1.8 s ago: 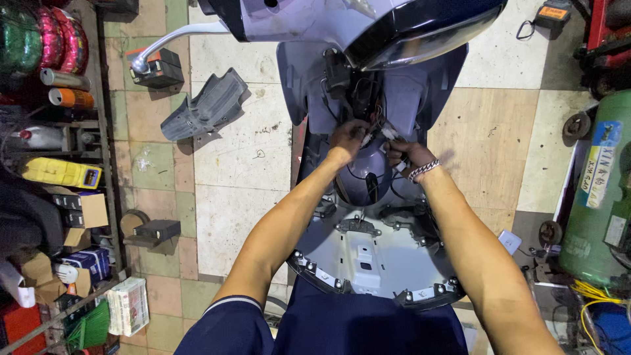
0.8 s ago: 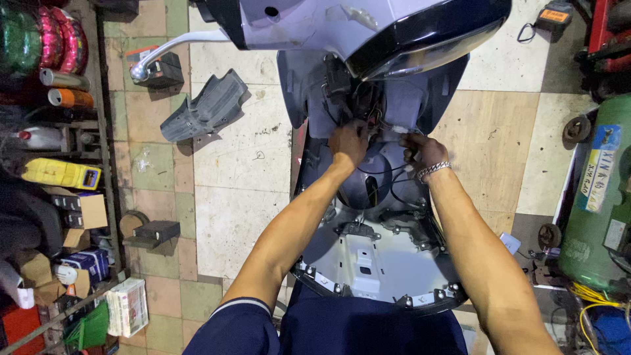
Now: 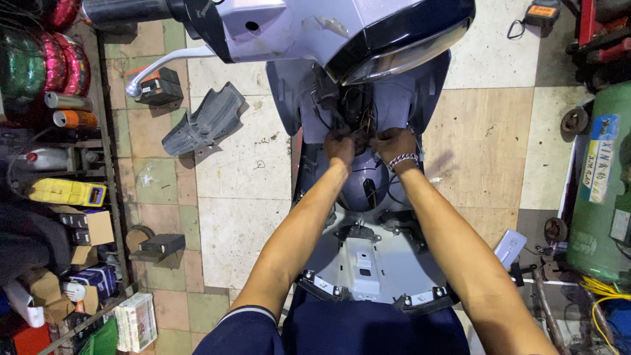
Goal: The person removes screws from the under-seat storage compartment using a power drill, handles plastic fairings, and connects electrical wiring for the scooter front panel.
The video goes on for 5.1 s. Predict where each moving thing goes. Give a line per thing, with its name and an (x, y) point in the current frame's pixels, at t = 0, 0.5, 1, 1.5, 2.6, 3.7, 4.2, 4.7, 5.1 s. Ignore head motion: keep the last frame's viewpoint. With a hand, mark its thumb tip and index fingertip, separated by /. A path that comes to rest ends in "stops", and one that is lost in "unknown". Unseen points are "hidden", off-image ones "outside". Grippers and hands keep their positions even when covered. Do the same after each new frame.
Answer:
wiring harness with white connectors: (365, 138) (368, 138) (367, 137) (365, 136) (365, 140) (368, 137) (366, 132) (360, 131) (355, 125)
left hand: (353, 136)/(351, 130) (359, 141)/(359, 133) (364, 141)/(366, 134) (364, 134)/(361, 130) (361, 135)/(366, 139) (361, 131)/(363, 128) (361, 127)/(358, 123) (354, 128)/(349, 117) (340, 101)/(338, 92)
right hand: (371, 139)/(380, 136) (377, 139)/(383, 136) (368, 143)/(375, 139) (371, 142)/(376, 141) (374, 142)/(374, 142) (377, 138)/(378, 136) (370, 137)/(377, 129) (361, 130)/(361, 119) (364, 122)/(370, 117)

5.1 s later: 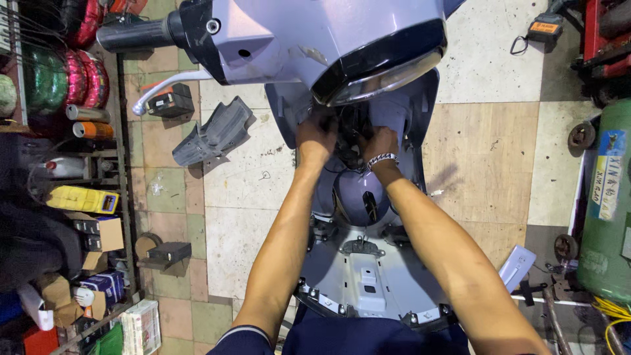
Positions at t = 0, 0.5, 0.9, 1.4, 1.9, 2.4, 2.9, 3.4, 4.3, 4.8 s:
wiring harness with white connectors: (350, 141) (354, 146) (355, 146) (352, 149) (359, 155) (352, 158) (352, 160) (351, 162) (343, 161) (349, 166)
black cable with white plug: hidden hidden hidden hidden hidden hidden hidden hidden (409, 187) (416, 155)
left hand: (334, 119)/(332, 110) (342, 120)/(343, 113) (341, 114)/(340, 109) (333, 126)/(329, 118) (368, 165)/(360, 168) (342, 165)/(343, 177) (351, 167)/(349, 168) (347, 173)/(348, 172) (345, 164)/(346, 173) (343, 162)/(354, 167)
right hand: (359, 137)/(366, 133) (374, 130)/(373, 124) (346, 176)/(356, 158) (370, 149)/(362, 149) (371, 144)/(360, 150) (382, 149)/(360, 159) (366, 167)/(355, 167) (360, 177)/(355, 167) (415, 179)/(407, 182) (414, 157)/(407, 164)

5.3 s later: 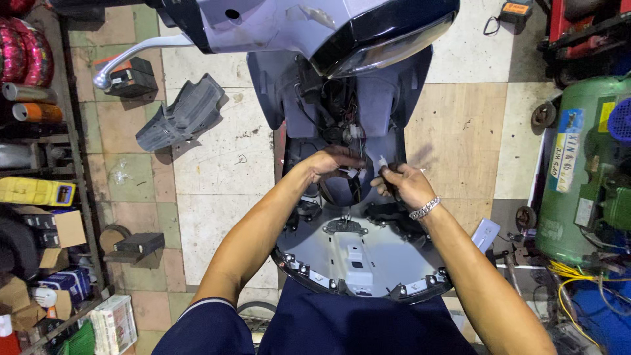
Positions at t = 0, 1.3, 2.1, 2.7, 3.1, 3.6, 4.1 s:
black cable with white plug: (385, 170) (380, 175) (369, 183) (362, 183) (373, 167) (369, 169) (373, 166)
thin black wire with white plug: hidden hidden hidden hidden hidden (331, 208) (346, 180)
left hand: (360, 164)/(365, 162) (379, 152)/(377, 153) (371, 160)/(373, 162) (355, 152)/(366, 158) (355, 134)/(371, 138) (352, 137)/(367, 141) (349, 127)/(364, 137)
right hand: (386, 170)/(382, 175) (379, 178)/(381, 184) (399, 176)/(392, 178) (409, 177)/(406, 178) (379, 221)/(364, 220) (330, 213)/(333, 221) (346, 166)/(342, 168)

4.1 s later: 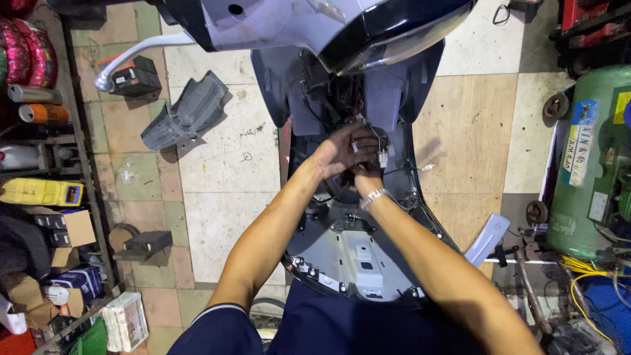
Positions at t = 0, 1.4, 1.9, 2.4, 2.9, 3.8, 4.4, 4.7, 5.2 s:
wiring harness with white connectors: (367, 136) (346, 139) (344, 145) (346, 138) (359, 149) (360, 145) (350, 141) stops
black cable with white plug: (383, 163) hidden hidden (372, 183) hidden hidden hidden hidden hidden
thin black wire with white plug: (353, 177) (349, 176) (348, 173) (367, 198) (372, 184) (374, 174) (356, 180) (356, 176) (357, 173)
left hand: (357, 123)/(372, 134) (337, 149)/(345, 146) (343, 160)/(348, 161) (338, 152)/(341, 159) (373, 168)/(370, 169) (372, 162)/(371, 166) (353, 148)/(357, 153) (355, 151)/(356, 153) (358, 151)/(359, 153)
right hand: (353, 163)/(349, 165) (353, 174)/(344, 172) (350, 169)/(347, 171) (373, 188)/(366, 190) (381, 179)/(375, 178) (385, 167)/(380, 178) (357, 184)/(353, 187) (357, 179)/(359, 190) (357, 178)/(363, 185)

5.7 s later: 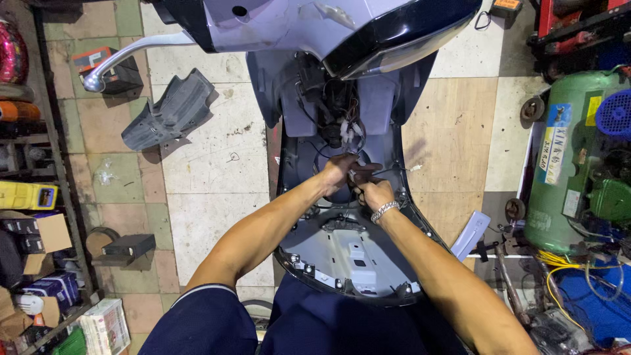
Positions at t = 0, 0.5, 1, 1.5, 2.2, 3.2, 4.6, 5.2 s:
wiring harness with white connectors: (346, 145) (344, 145) (344, 148) (342, 148) (343, 148) (330, 147) (345, 150) (343, 149)
left hand: (355, 156)/(360, 161) (351, 154)/(354, 157) (355, 163)/(356, 161) (354, 163)/(356, 161) (355, 160)/(356, 164) (332, 154)/(331, 156) (358, 165)/(359, 165) (358, 165)/(359, 166)
right hand: (357, 181)/(357, 188) (357, 175)/(357, 185) (360, 178)/(357, 182) (354, 185)/(352, 182) (359, 169)/(356, 177) (417, 147)/(420, 139) (368, 187)/(374, 181) (366, 183)/(372, 178)

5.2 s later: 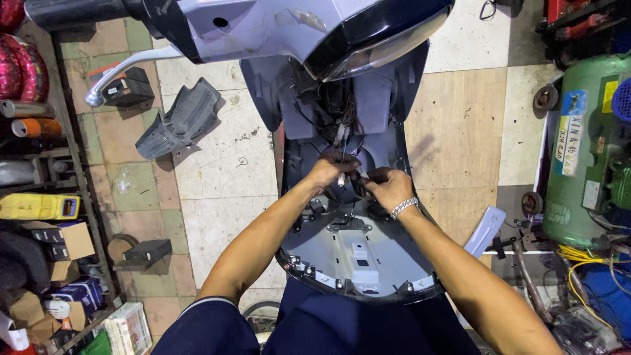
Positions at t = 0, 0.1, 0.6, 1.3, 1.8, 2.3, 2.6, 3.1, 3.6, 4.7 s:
thin black wire with white plug: (362, 176) (362, 174) (360, 174) (358, 172) (361, 171) (359, 173) (360, 173) (362, 169) (360, 165) (362, 157)
left hand: (356, 164)/(358, 165) (353, 166)/(355, 167) (352, 167)/(355, 167) (352, 163)/(354, 167) (353, 163)/(354, 168) (354, 163)/(357, 161) (354, 165)/(357, 165) (357, 161)/(362, 165) (353, 172)/(350, 161) (347, 159)/(344, 151)
right hand: (365, 182)/(371, 177) (365, 180)/(369, 176) (361, 179)/(364, 176) (362, 178)/(365, 176) (363, 173)/(366, 168) (367, 173)/(362, 176) (365, 168)/(365, 176) (364, 162)/(363, 173) (356, 171)/(354, 168) (358, 155)/(359, 164)

